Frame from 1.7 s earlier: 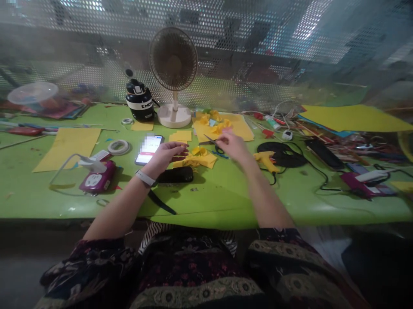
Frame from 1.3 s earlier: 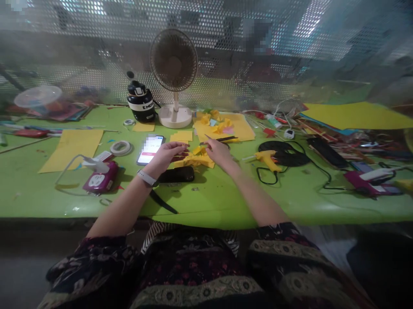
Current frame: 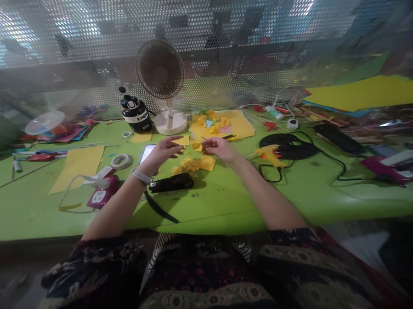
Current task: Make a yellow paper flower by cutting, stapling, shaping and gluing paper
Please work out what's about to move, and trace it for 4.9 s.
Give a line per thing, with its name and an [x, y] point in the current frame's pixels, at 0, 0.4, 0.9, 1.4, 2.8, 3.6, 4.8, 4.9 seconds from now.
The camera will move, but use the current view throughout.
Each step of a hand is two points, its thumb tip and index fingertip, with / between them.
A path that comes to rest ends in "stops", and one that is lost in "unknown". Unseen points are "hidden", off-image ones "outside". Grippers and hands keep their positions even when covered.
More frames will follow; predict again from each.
yellow hot glue gun: [269, 154] [269, 154] [267, 153] [271, 138] [196, 156] stops
folded yellow paper petal: [197, 146] [189, 158] [174, 146] [175, 149] stops
left hand: [185, 148]/[184, 139] [188, 160]/[185, 159] [176, 150]/[174, 152] [180, 152]/[178, 155] [184, 157]/[181, 161] stops
right hand: [204, 151]/[203, 145] [197, 158]/[195, 153] [261, 156]/[269, 147] [267, 151]/[272, 140] [192, 168]/[202, 172] [192, 169]/[197, 169] stops

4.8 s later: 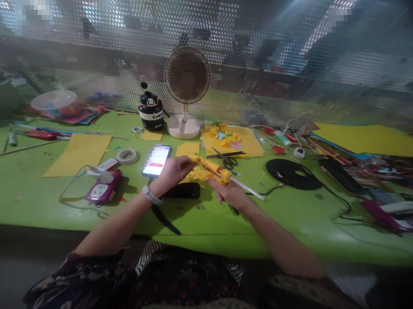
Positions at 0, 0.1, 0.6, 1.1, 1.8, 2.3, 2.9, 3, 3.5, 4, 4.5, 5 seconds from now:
yellow hot glue gun: [216, 171] [216, 171] [215, 172] [224, 168] [276, 182] stops
folded yellow paper petal: [195, 159] [195, 159] [195, 158] [192, 152] [193, 151] [190, 149] [189, 146] [189, 148] [187, 149] [187, 148] stops
left hand: [197, 165]/[192, 169] [197, 166]/[192, 169] [197, 165]/[192, 168] [192, 155]/[186, 158] [189, 154]/[185, 156] [187, 151]/[183, 155] [184, 152]/[181, 152] [185, 154]/[183, 153] [186, 155]/[185, 156] [186, 154]/[182, 154] stops
right hand: [204, 181]/[205, 181] [204, 180]/[205, 181] [204, 181]/[207, 183] [223, 180]/[227, 173] [275, 175]/[276, 174] [198, 162]/[197, 161] [192, 151]/[196, 152] [191, 152]/[196, 151] [189, 155]/[193, 155] [190, 150]/[193, 154] [184, 154]/[187, 159] [185, 151]/[192, 156]

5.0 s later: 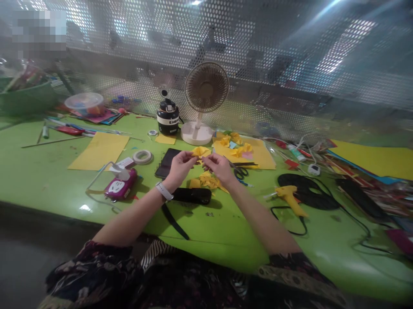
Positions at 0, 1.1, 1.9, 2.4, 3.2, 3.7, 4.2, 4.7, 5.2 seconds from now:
folded yellow paper petal: [200, 152] [161, 118] [210, 160] [217, 168] stops
left hand: [199, 158]/[195, 157] [163, 127]/[160, 130] [208, 168]/[204, 166] [214, 176]/[211, 176] [215, 177]/[213, 177] [215, 178]/[212, 177] [211, 173]/[210, 170] [206, 173]/[213, 166] [212, 176]/[211, 168]
right hand: [200, 156]/[205, 162] [172, 165]/[173, 167] [220, 172]/[220, 175] [220, 175]/[220, 179] [220, 176]/[220, 179] [220, 175]/[222, 177] [224, 171]/[224, 171] [226, 170]/[227, 167] [223, 172]/[223, 174]

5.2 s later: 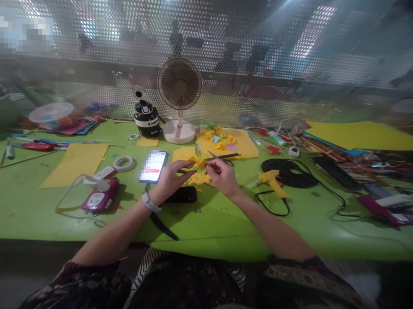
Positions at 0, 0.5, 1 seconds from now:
left hand: [194, 173]/[194, 165] [196, 176]/[193, 163] [189, 165]/[185, 155]

